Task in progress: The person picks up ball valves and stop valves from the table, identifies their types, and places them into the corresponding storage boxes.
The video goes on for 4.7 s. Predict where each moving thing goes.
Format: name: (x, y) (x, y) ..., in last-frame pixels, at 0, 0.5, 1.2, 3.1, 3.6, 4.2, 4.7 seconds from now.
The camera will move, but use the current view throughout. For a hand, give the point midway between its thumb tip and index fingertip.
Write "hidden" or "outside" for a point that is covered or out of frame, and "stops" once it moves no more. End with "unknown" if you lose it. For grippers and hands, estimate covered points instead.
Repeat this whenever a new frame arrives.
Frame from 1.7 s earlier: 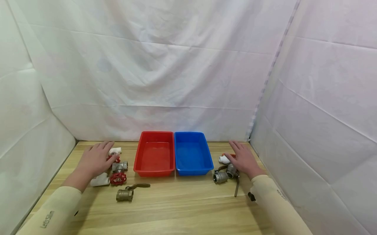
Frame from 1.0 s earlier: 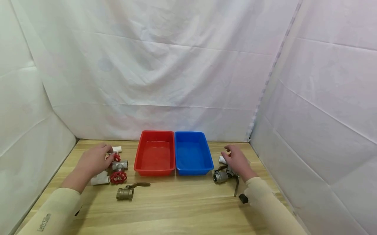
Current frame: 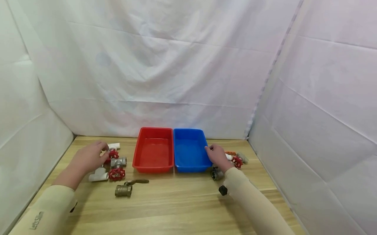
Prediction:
left hand: (107, 153) (104, 154) (98, 164) unknown

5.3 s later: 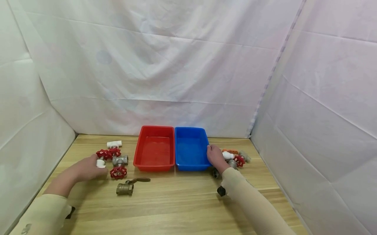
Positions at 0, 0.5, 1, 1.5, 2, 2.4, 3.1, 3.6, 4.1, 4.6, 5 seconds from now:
white plastic stop valve with red handwheel: (101, 162) (99, 159) (100, 154) (102, 150) (105, 144) (105, 140) (111, 135) (115, 133) (123, 129) (129, 127) (133, 126)
left hand: (99, 167) (97, 163) (97, 157) (100, 153) (104, 148) (105, 143) (112, 141) (116, 138) (123, 134) (129, 131) (133, 130)

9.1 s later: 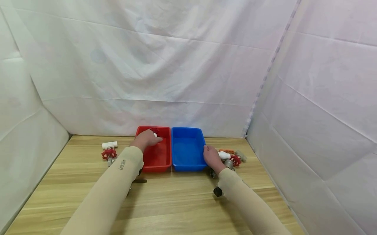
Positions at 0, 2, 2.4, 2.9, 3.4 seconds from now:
left hand: (158, 143) (152, 147) stops

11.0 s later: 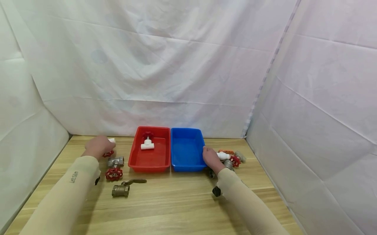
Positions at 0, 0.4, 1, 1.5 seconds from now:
white plastic stop valve with red handwheel: (108, 146) (109, 144) (111, 138) hidden
left hand: (106, 149) (107, 146) (110, 138) unknown

